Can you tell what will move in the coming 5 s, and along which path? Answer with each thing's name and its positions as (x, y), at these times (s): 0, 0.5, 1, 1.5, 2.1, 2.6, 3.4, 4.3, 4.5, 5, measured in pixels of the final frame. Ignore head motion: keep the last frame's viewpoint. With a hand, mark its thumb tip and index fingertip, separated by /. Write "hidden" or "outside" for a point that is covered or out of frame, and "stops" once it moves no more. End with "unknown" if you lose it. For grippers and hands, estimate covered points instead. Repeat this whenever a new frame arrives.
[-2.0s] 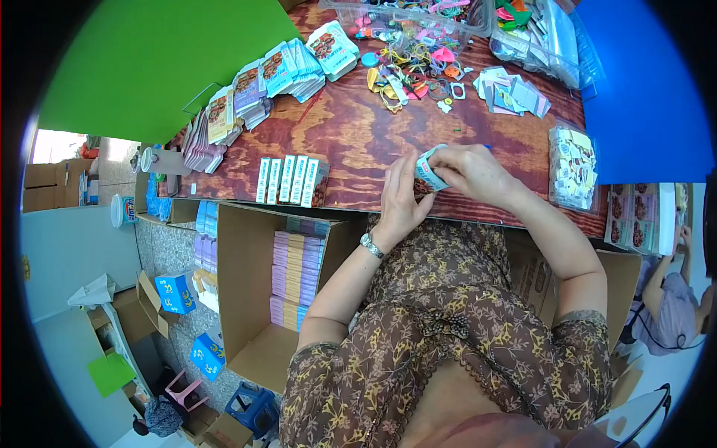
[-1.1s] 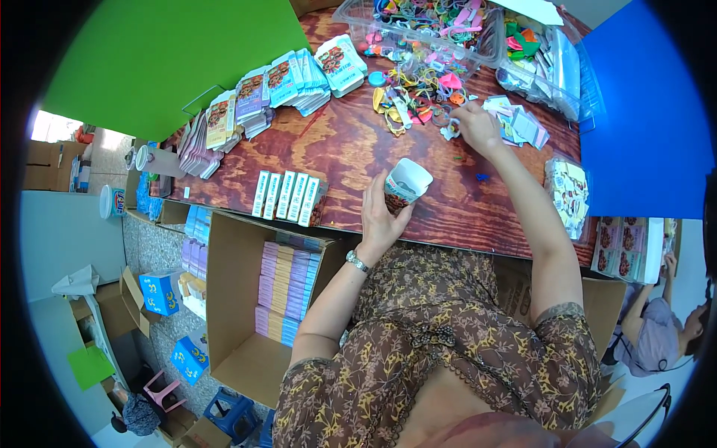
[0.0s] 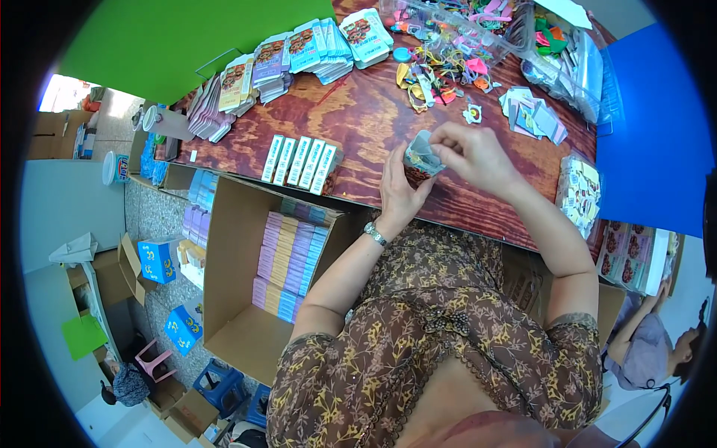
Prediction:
white and teal printed carton: (422, 159) (424, 154) (418, 164) (432, 174) (400, 160) (412, 166) (419, 164) (415, 163) (418, 164) (425, 175)
small grey charm: (427, 146) (428, 177) (428, 204) hidden hidden (418, 163) hidden hidden hidden hidden
left hand: (431, 177)/(404, 143) (432, 174)/(406, 137) (418, 179)/(393, 144) (431, 192)/(421, 154) (408, 177)/(377, 141) (418, 186)/(393, 146) (425, 185)/(396, 146) (431, 183)/(398, 145) (432, 182)/(396, 148) (415, 185)/(415, 173)
right hand: (436, 148)/(434, 138) (438, 168)/(424, 153) (448, 166)/(457, 136) (436, 167)/(425, 141) (427, 214)/(420, 195) (435, 164)/(436, 155) (470, 118)/(474, 107) (434, 169)/(429, 158) (441, 182)/(442, 165) (444, 177)/(438, 165)

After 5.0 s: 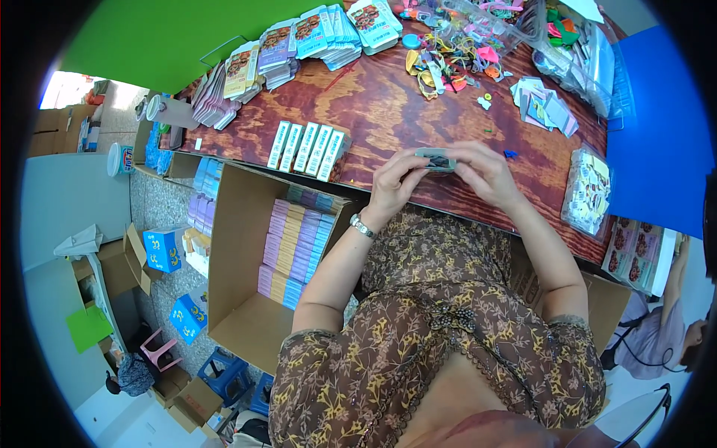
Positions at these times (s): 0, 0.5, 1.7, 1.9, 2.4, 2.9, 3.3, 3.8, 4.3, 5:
white and teal printed carton: (435, 162) (434, 164) (430, 165) (430, 167) (422, 148) (346, 163) stops
stack of flat blue cartons: (313, 32) (313, 32) (313, 32) (313, 32) (313, 32) (313, 32) (317, 31) (320, 33) (318, 34) (412, 70)
left hand: (425, 172)/(425, 160) (424, 170)/(424, 159) (424, 175)/(426, 162) (427, 177)/(428, 164) (414, 159)/(414, 141) (349, 135)/(341, 109) (319, 44)/(318, 50) (317, 55)/(312, 59) (316, 59)/(312, 63) (410, 69)/(388, 61)
right hand: (455, 166)/(448, 152) (446, 164)/(440, 151) (454, 176)/(442, 160) (454, 175)/(441, 162) (444, 159)/(437, 138) (366, 179)/(361, 129) (384, 164)/(382, 119) (351, 43)/(357, 28) (334, 34)/(351, 26) (423, 82)/(422, 65)

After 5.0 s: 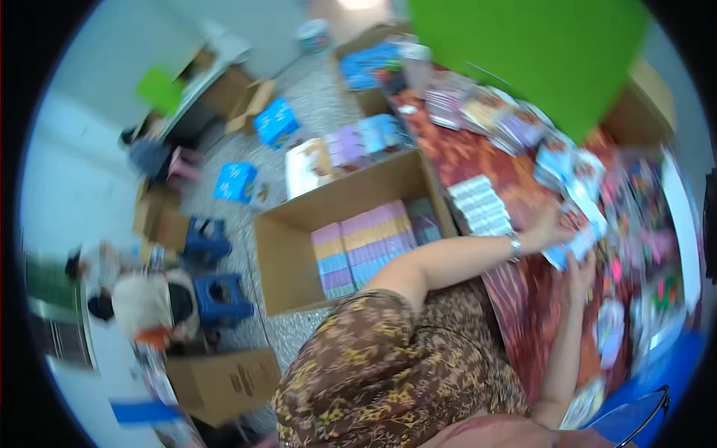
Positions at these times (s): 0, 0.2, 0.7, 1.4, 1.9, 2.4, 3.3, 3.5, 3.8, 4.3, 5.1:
stack of flat blue cartons: (575, 232) (553, 260) (556, 272) (556, 272) (556, 272) (556, 272) (556, 272) (556, 272) (558, 274) (552, 277) (543, 275)
blue cartoon carton: hidden hidden (561, 284) (558, 328) (553, 336) (548, 338) (545, 339) (551, 345) (569, 362) (573, 377) (573, 377)
left hand: (574, 230)/(568, 210) (549, 250)/(546, 241) (546, 283)/(553, 260) (536, 333)/(558, 309) (535, 344)/(555, 325) (531, 343)/(558, 316) (533, 342)/(557, 318) (534, 351)/(564, 322) (554, 278)/(561, 233) (545, 286)/(557, 238) (540, 279)/(552, 238)
right hand: (571, 244)/(579, 232) (547, 276)/(556, 269) (562, 298)/(569, 291) (543, 337)/(560, 332) (561, 342)/(563, 334) (551, 343)/(559, 334) (542, 351)/(559, 339) (556, 350)/(565, 342) (586, 365)/(593, 359) (556, 295)/(568, 286) (559, 267)/(565, 271)

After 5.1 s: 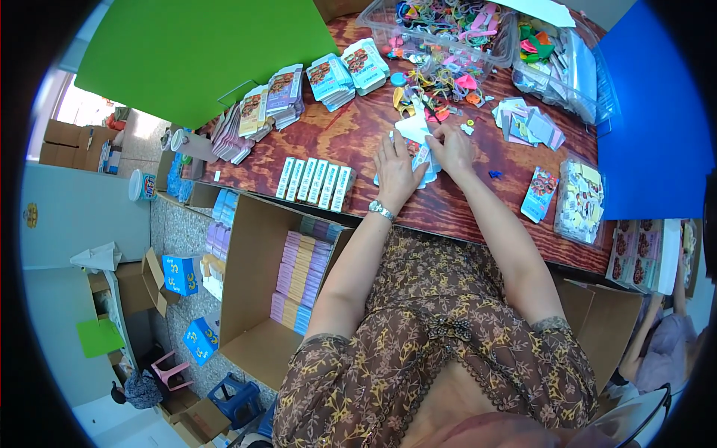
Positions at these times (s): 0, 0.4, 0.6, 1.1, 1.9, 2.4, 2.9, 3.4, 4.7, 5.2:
blue cartoon carton: (416, 143) (424, 165) (434, 172) (460, 189) (462, 196) (460, 196) (460, 198) (468, 201) (515, 179) (515, 179)
blue cartoon carton: hidden hidden hidden hidden hidden hidden hidden hidden (433, 162) (458, 188)
left hand: (424, 165)/(392, 131) (440, 182)/(399, 143) (446, 188)/(415, 156) (465, 206)/(451, 179) (470, 214)/(451, 174) (466, 210)/(445, 169) (463, 207)/(453, 174) (474, 217)/(468, 184) (446, 180)/(408, 139) (457, 208)/(447, 179)
right hand: (427, 139)/(436, 136) (444, 166)/(449, 158) (447, 184)/(453, 172) (476, 182)/(475, 172) (471, 194)/(470, 183) (478, 205)/(475, 181) (478, 206)/(477, 183) (485, 200)/(483, 179) (449, 179)/(455, 153) (458, 205)/(457, 189)

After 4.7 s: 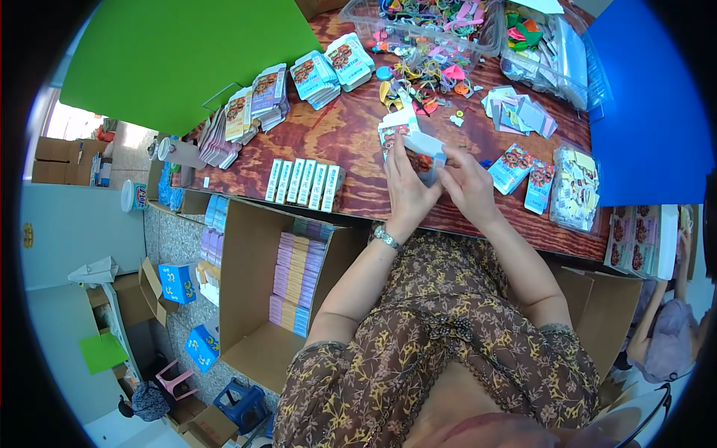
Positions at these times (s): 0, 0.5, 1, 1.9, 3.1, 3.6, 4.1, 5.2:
stack of flat blue cartons: (394, 132) (394, 132) (394, 132) (394, 132) (400, 137) (396, 142) (390, 150) (390, 150)
blue cartoon carton: (422, 157) (447, 182) (445, 189) (445, 189) (534, 171) (528, 186) stops
blue cartoon carton: hidden hidden hidden hidden (400, 130) (412, 139) (441, 176) (448, 190)
left hand: (436, 174)/(395, 134) (450, 201)/(438, 173) (459, 204)/(437, 169) (455, 207)/(430, 164) (427, 150)/(380, 120) (421, 162)/(381, 120) (445, 195)/(428, 164) (451, 207)/(435, 168)
right hand: (439, 173)/(445, 146) (450, 199)/(449, 183) (456, 179)/(452, 173) (469, 197)/(464, 170) (554, 159)/(559, 141) (463, 170)/(461, 145) (449, 197)/(446, 180) (460, 191)/(454, 174)

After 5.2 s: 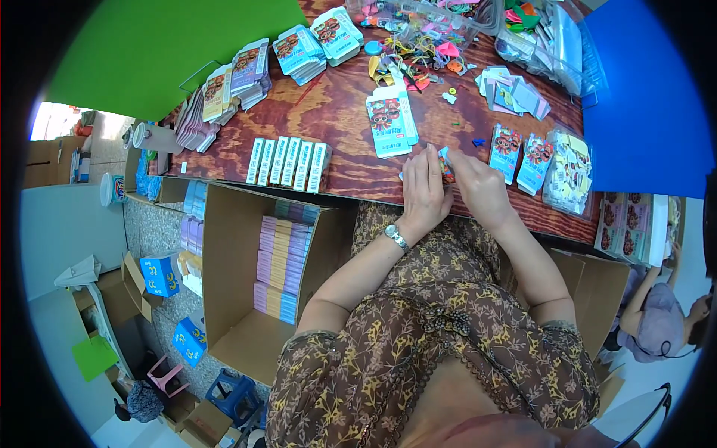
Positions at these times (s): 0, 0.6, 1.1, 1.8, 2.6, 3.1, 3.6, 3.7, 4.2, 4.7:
blue cartoon carton: (443, 168) (449, 166) (450, 165) (515, 136) stops
blue cartoon carton: hidden hidden hidden (389, 105) (424, 150) (444, 163) (439, 167) (439, 167) (441, 166) (446, 171)
left hand: (444, 186)/(430, 145) (442, 183)/(433, 145) (453, 179)/(437, 141) (409, 132)/(364, 92) (435, 168)/(410, 133) (447, 182)/(434, 148) (446, 184)/(419, 141) (445, 186)/(420, 142) (436, 185)/(420, 143) (458, 189)/(432, 141)
right hand: (455, 170)/(449, 152) (466, 176)/(463, 148) (459, 175)/(457, 152) (524, 126)/(534, 102) (437, 167)/(438, 145) (459, 153)/(450, 145) (451, 166)/(448, 153) (451, 168)/(445, 157) (460, 178)/(458, 154) (457, 174)/(457, 154)

